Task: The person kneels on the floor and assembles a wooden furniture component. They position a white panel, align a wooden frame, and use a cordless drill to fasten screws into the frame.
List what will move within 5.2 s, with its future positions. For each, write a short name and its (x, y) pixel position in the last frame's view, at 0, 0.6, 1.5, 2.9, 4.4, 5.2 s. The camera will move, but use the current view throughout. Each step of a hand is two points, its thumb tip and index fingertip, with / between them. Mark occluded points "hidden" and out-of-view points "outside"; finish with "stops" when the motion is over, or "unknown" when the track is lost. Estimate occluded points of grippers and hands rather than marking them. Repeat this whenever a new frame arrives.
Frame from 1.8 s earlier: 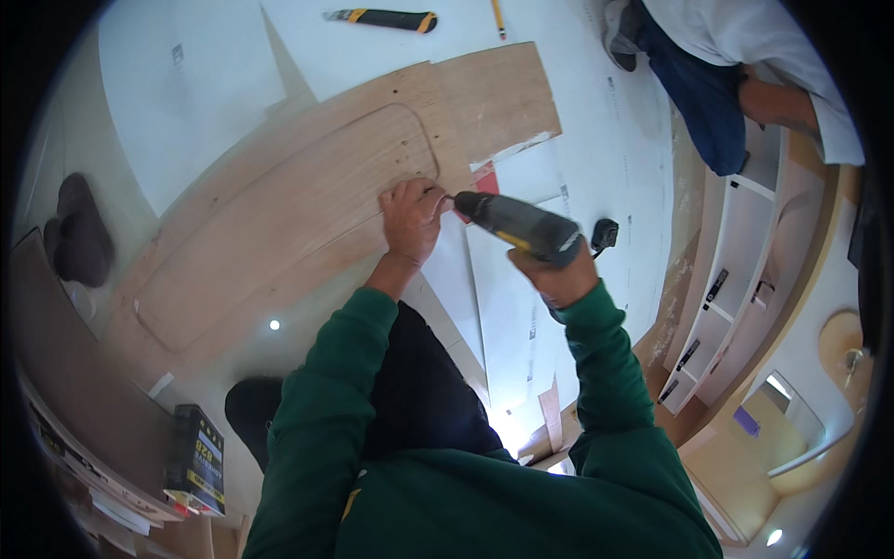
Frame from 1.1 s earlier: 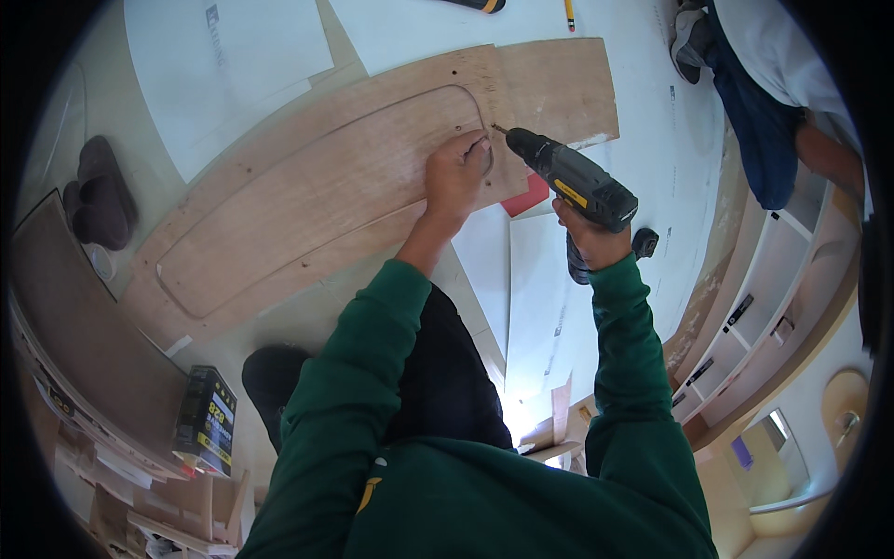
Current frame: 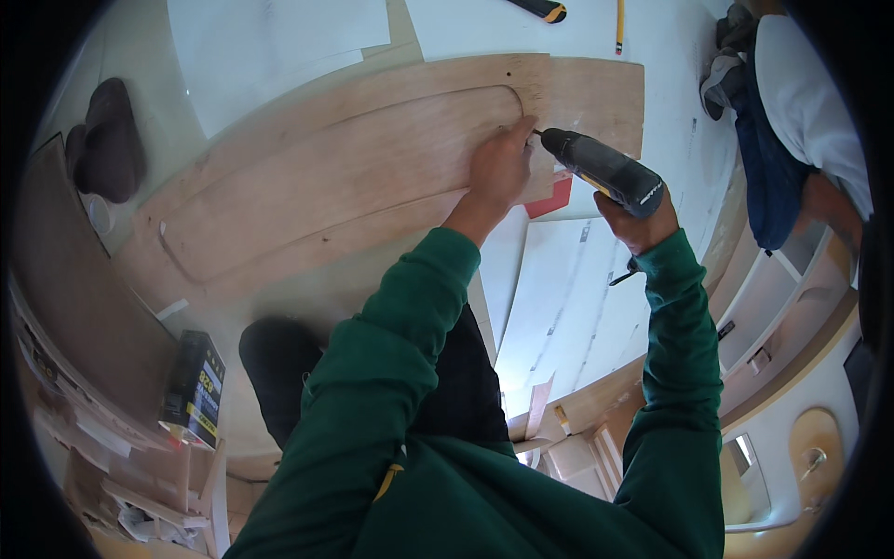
cordless drill: (609, 172) (609, 175) (623, 190) (592, 109) (595, 100) (534, 303)
left hand: (529, 150)/(531, 124) (533, 139)/(540, 129) (526, 141)/(533, 134) (490, 154)/(502, 159) (511, 86)/(517, 78) (456, 108)/(453, 114)
right hand: (605, 195)/(598, 169) (602, 198)/(601, 173) (609, 215)/(604, 174) (588, 130)/(584, 107) (593, 131)/(590, 110) (526, 320)/(556, 293)

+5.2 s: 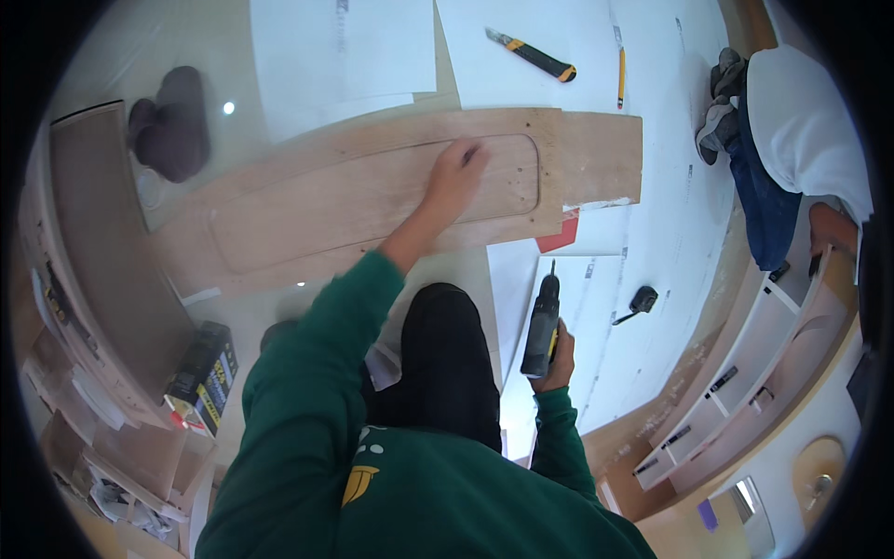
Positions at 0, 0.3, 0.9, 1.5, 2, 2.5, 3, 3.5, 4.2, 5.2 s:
cordless drill: (542, 328) (518, 336) (496, 316) (496, 346) stops
wooden frame with cutout: (380, 189) (380, 189) (380, 189) (357, 202) (316, 234) (568, 388) (555, 396) (551, 402) (525, 410) (525, 410)
red plastic spreader: (559, 235) (559, 235) (559, 235) (559, 235) (559, 235) (559, 235) (559, 235) (559, 235) (559, 235) (562, 198)
left hand: (485, 149)/(482, 155) (300, 301)/(310, 300) (122, 372)/(119, 362) (131, 404)/(119, 399) (158, 450)/(142, 451) (265, 429)/(259, 419) (280, 417)/(275, 407) (284, 418)/(276, 408) (258, 393)/(246, 382) (238, 279)/(229, 279)
right hand: (534, 344)/(562, 319) (514, 350)/(532, 327) (504, 322)/(519, 305) (404, 239)/(391, 221) (412, 244)/(401, 220) (543, 384)/(565, 376) (505, 381)/(519, 382) (513, 378)/(529, 379) (549, 237)/(578, 224) (574, 204)/(575, 199)

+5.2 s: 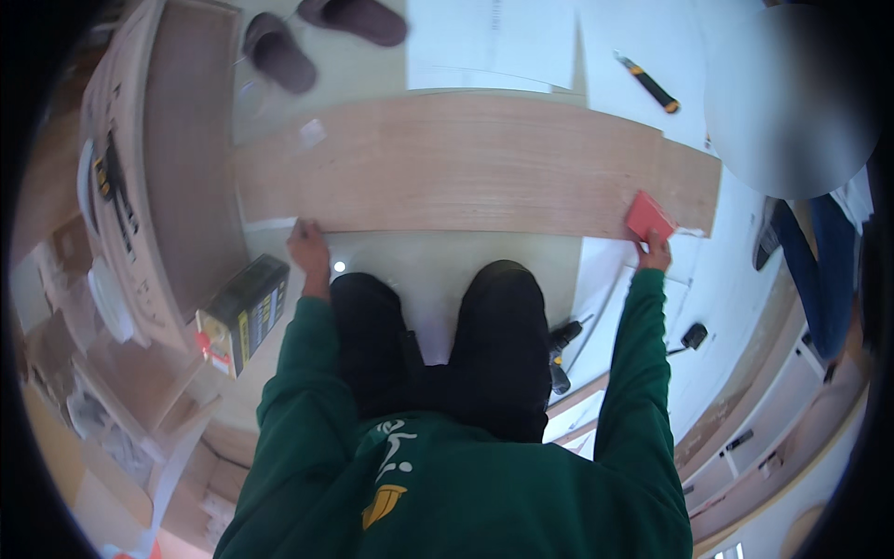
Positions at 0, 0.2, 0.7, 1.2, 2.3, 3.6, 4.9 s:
wooden frame with cutout: (576, 412) (576, 412) (576, 412) (576, 412) (576, 412) (567, 389) (526, 472)
red plastic spreader: (648, 218) (650, 218) (657, 219) (543, 277) (456, 375) (494, 410) (538, 471)
left hand: (312, 221)/(300, 221) (317, 222)/(305, 222) (326, 228)/(312, 224) (313, 338)/(288, 336) (235, 366)/(191, 362) (289, 346)/(281, 331) (352, 393)/(345, 376)
right hand: (653, 229)/(653, 226) (657, 230)/(657, 226) (667, 231)/(666, 228) (587, 259)/(582, 239) (509, 336)/(503, 309) (513, 402)/(517, 409) (558, 455)/(555, 455)

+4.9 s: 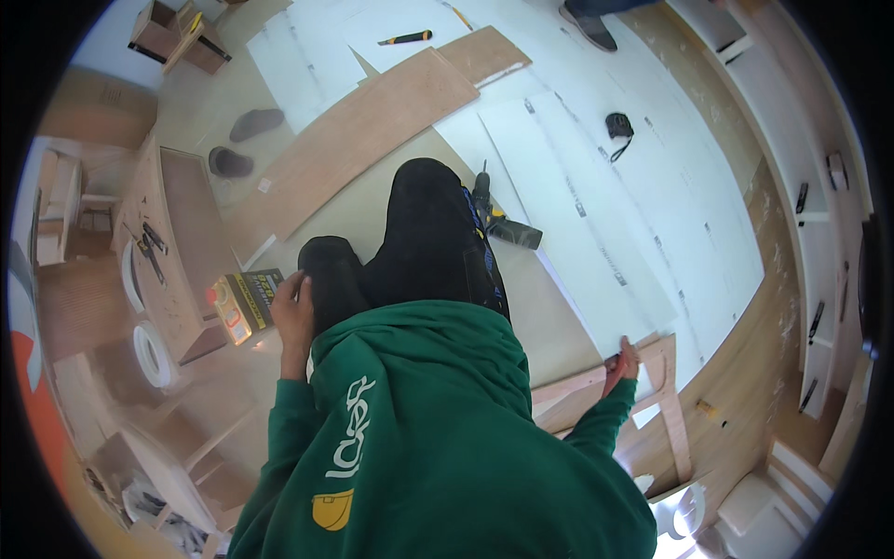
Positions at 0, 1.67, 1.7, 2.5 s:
red plastic spreader: (612, 363) (571, 53) (557, 70) (524, 125)
white laminate panel: (573, 217) (368, 99) (374, 112) (378, 157)
left hand: (309, 277)/(303, 270) (263, 223)/(269, 217) (278, 230)/(283, 227) (298, 234)/(282, 246)
right hand: (626, 337)/(624, 342) (542, 21)/(549, 18) (533, 40)/(542, 36) (511, 97)/(517, 91)

